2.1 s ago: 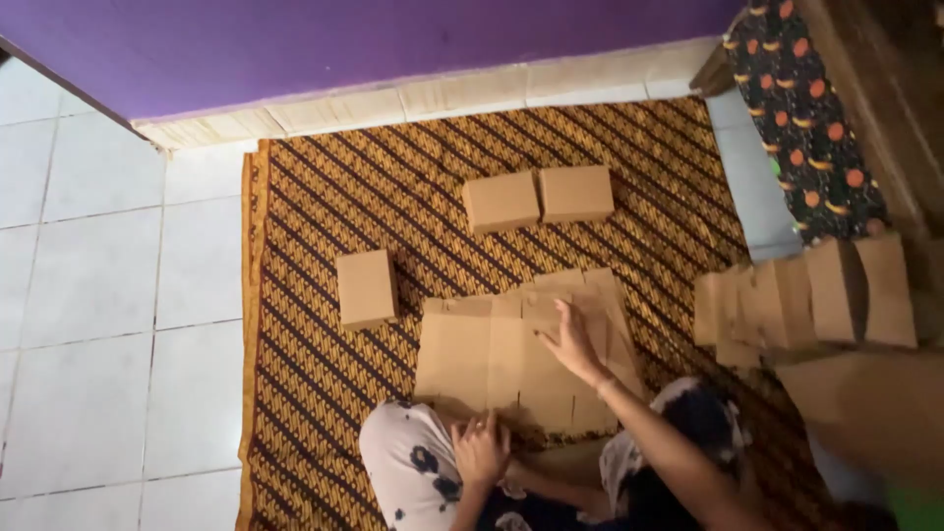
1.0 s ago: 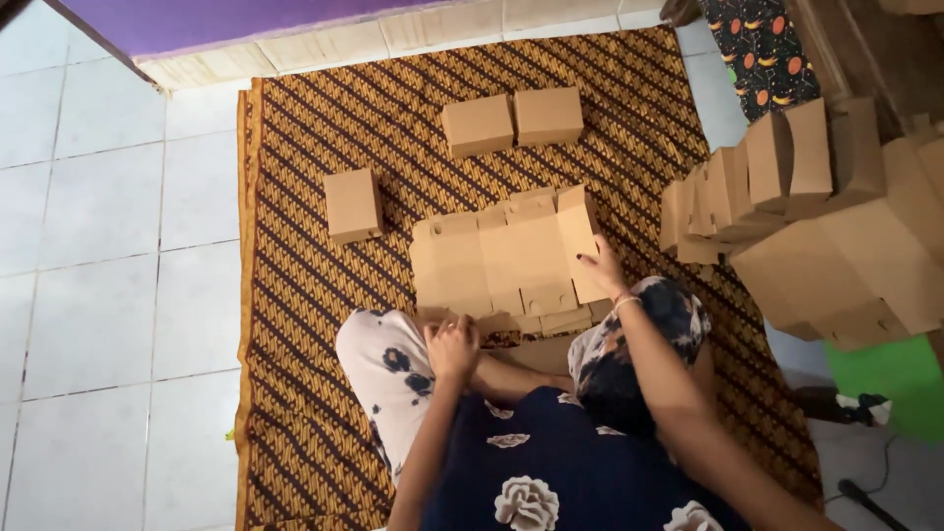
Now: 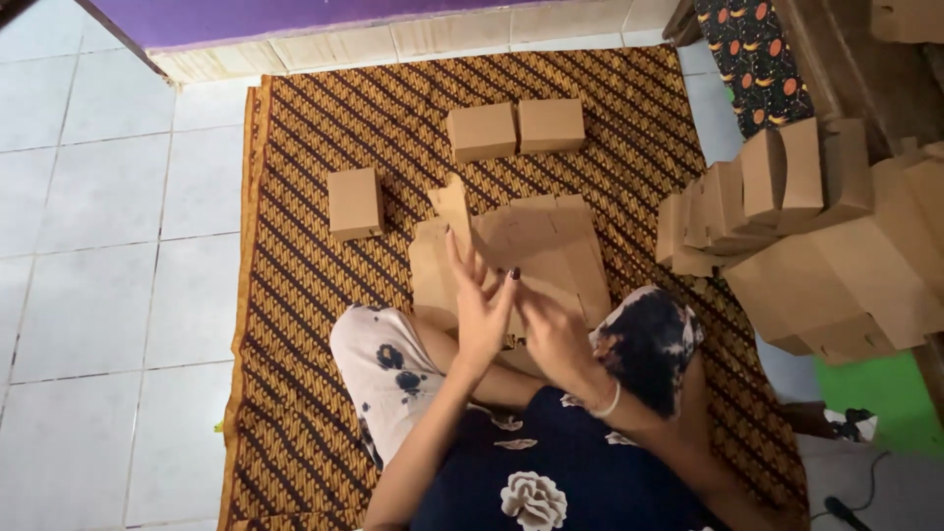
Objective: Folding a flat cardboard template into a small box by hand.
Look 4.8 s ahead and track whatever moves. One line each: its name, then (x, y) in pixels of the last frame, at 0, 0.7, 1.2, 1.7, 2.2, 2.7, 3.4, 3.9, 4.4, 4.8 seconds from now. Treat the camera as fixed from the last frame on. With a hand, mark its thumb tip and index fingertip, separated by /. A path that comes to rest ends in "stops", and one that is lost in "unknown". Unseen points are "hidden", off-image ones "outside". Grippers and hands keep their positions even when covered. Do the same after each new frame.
brown cardboard box template: (463, 236) (505, 298) (520, 293) (493, 264) (507, 263) (494, 262) stops
left hand: (519, 274)/(447, 232) (459, 319)/(465, 263) (483, 297)/(476, 257) (474, 279)/(456, 281) (490, 290)/(486, 263) (523, 293)/(522, 267) (524, 289)/(520, 266) (524, 288)/(521, 266) (519, 287)/(512, 266) (528, 284)/(515, 258)
right hand: (526, 312)/(508, 291) (587, 240)/(583, 200) (569, 250)/(564, 247) (557, 262)/(556, 266) (566, 250)/(570, 261) (550, 255)/(558, 262) (542, 261)/(546, 266) (540, 261)/(544, 264) (538, 264)/(540, 261) (548, 259)/(555, 267)

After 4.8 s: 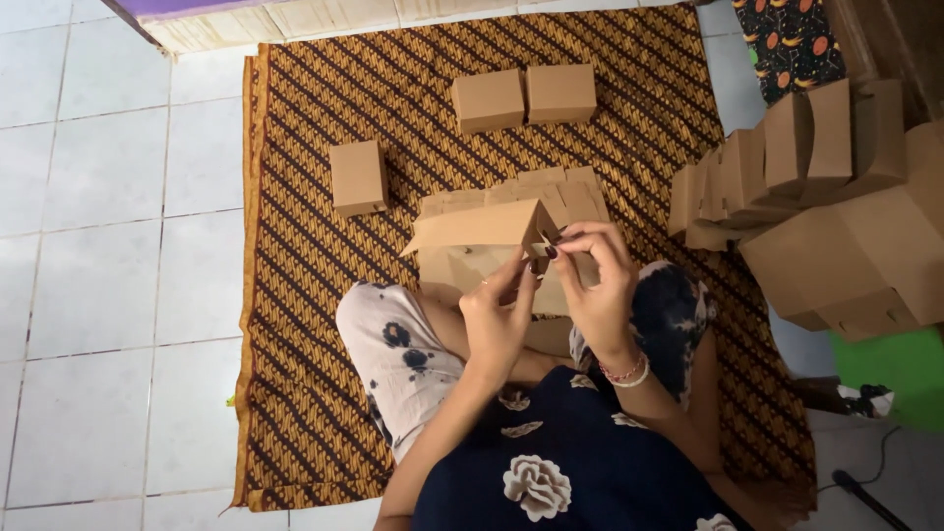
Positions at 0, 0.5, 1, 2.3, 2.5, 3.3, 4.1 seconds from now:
brown cardboard box template: (499, 242) (495, 236) (492, 240) (470, 254) (468, 242) (475, 265) (466, 255)
left hand: (531, 270)/(518, 243) (541, 273)/(522, 239) (497, 260)/(507, 236) (536, 295)/(521, 267) (538, 297)/(526, 274) (532, 266)/(542, 261) (515, 244)/(523, 234)
right hand: (552, 244)/(559, 252) (536, 256)/(538, 252) (567, 239)/(565, 241) (503, 256)/(484, 224) (472, 267)/(473, 256) (503, 212)/(518, 212) (532, 218)/(542, 219)

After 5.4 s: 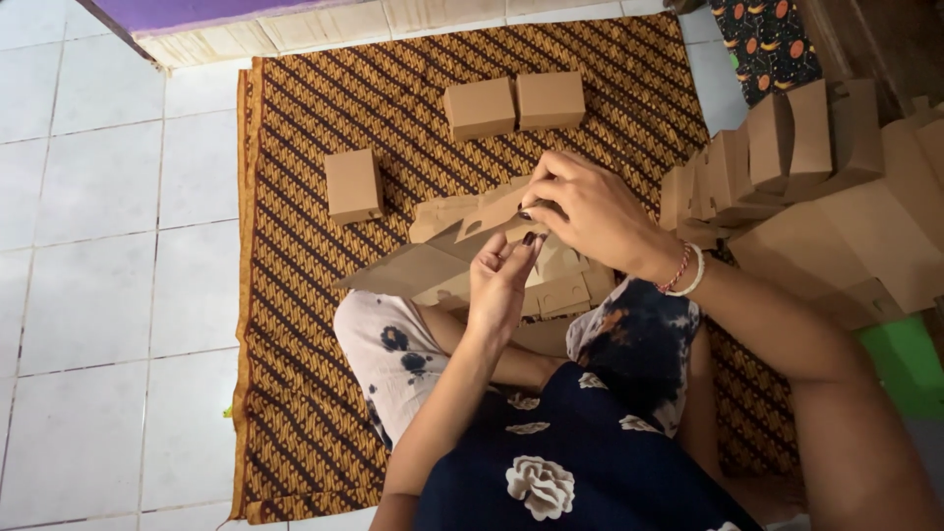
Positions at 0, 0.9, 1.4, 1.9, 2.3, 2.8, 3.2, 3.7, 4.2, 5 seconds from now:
brown cardboard box template: (465, 251) (473, 244) (477, 239) (478, 236) (496, 232) (489, 239) (489, 254) (524, 253) (505, 244) (486, 260)
left hand: (529, 247)/(522, 247) (521, 242)/(512, 246) (491, 236)/(493, 241) (495, 231)/(504, 233) (484, 236)/(508, 234) (510, 241)/(530, 241) (504, 239)/(531, 241) (470, 240)/(512, 241) (492, 244)/(486, 228) (522, 275)/(500, 255)
right hand: (534, 208)/(540, 210) (532, 210)/(538, 214) (544, 223)/(547, 223) (540, 213)/(554, 224) (567, 214)/(577, 231) (533, 229)/(527, 230) (536, 226)/(540, 228) (555, 223)/(558, 233) (557, 210)/(558, 216) (539, 224)/(543, 229)

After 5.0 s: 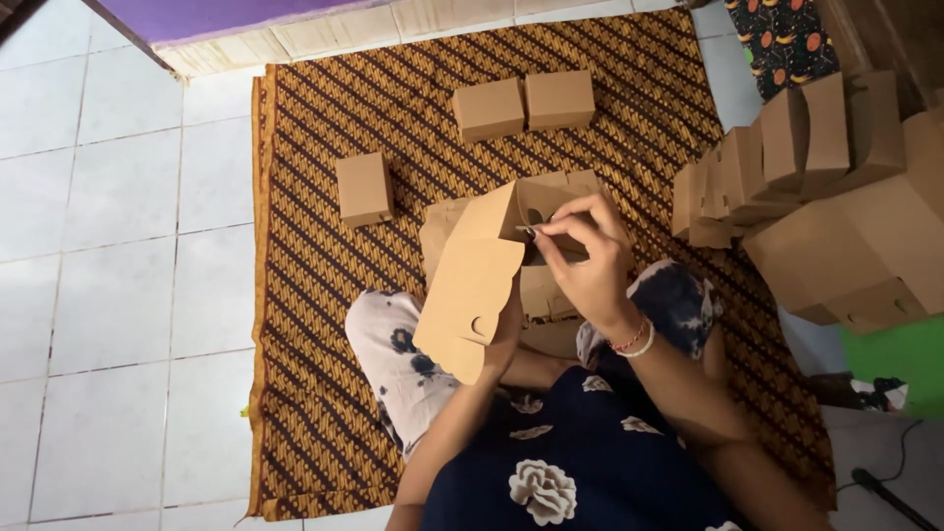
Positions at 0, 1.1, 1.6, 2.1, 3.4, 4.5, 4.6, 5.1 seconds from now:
left hand: (524, 279)/(503, 259) (504, 268)/(483, 257) (510, 265)/(492, 262) (512, 278)/(497, 270) (512, 274)/(492, 262) (524, 276)/(499, 263) (522, 277)/(498, 262) (514, 279)/(501, 256)
right hand: (538, 229)/(542, 234) (534, 228)/(539, 233) (528, 230)/(534, 237) (521, 233)/(527, 240) (525, 236)/(530, 244) (523, 239)/(527, 243) stops

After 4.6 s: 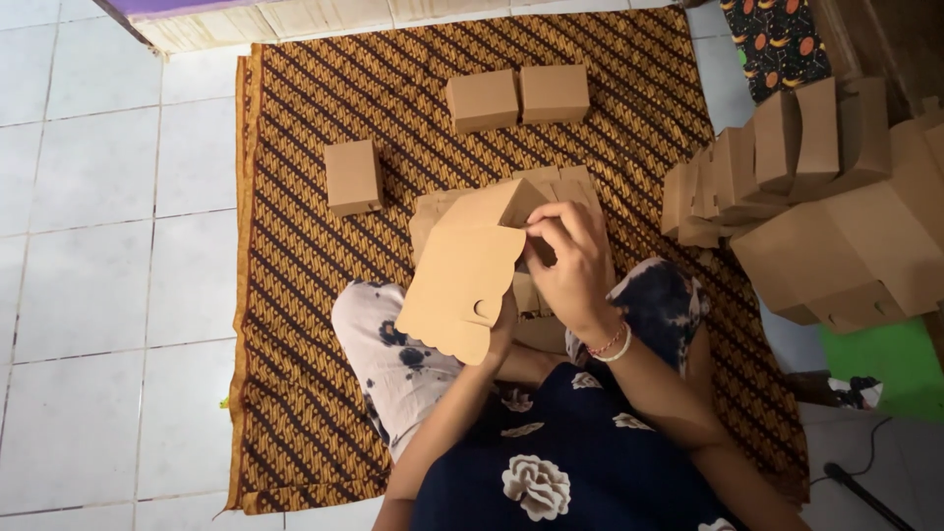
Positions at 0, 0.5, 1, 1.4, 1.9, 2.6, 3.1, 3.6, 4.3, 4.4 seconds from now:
brown cardboard box template: (472, 263) (470, 261) (458, 247) (463, 243) (463, 238) (516, 285) (511, 295) (508, 266) stops
left hand: (515, 273)/(490, 257) (507, 276)/(494, 252) (499, 248)/(500, 246) (511, 248)/(478, 234) (530, 272)/(509, 255) (499, 261)/(511, 267) (477, 276)/(476, 278) (493, 282)/(495, 260) (520, 276)/(517, 257) (523, 276)/(520, 258)
right hand: (522, 234)/(525, 239) (515, 238)/(523, 247) (516, 255)/(508, 247) (515, 267)/(503, 255) (481, 279)/(483, 280) (538, 250)/(537, 253) (533, 265)/(529, 271) (556, 253)/(554, 256) stops

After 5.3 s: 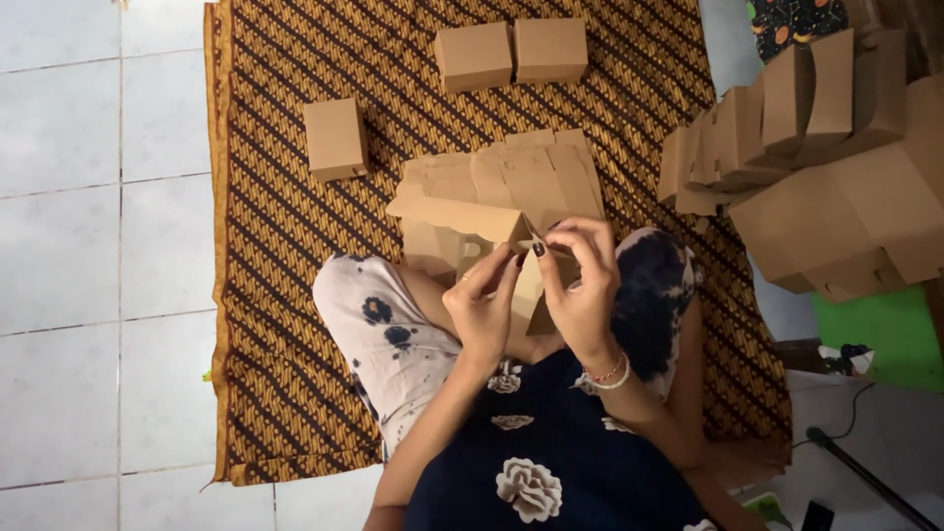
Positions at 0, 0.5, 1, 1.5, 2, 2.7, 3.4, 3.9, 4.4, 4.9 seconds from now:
brown cardboard box template: (490, 248) (485, 248) (485, 240) (480, 247) (483, 244) (541, 236) (511, 245) (514, 263) (515, 271) (516, 278)
left hand: (516, 262)/(506, 245) (522, 259)/(511, 240) (515, 262)/(503, 238) (522, 264)/(513, 236) (534, 267)/(531, 240) (475, 258)/(432, 222) (457, 258)/(429, 214) (481, 283)/(461, 208) (500, 284)/(478, 224) (491, 264)/(467, 225)
right hand: (537, 241)/(542, 242) (534, 245)/(537, 246) (538, 247)/(534, 245) (535, 247)/(531, 246) (544, 239)/(550, 245) (675, 231)/(683, 240) (604, 249)/(650, 204) (540, 242)/(527, 203) (557, 238)/(529, 222) (555, 244)/(530, 243)

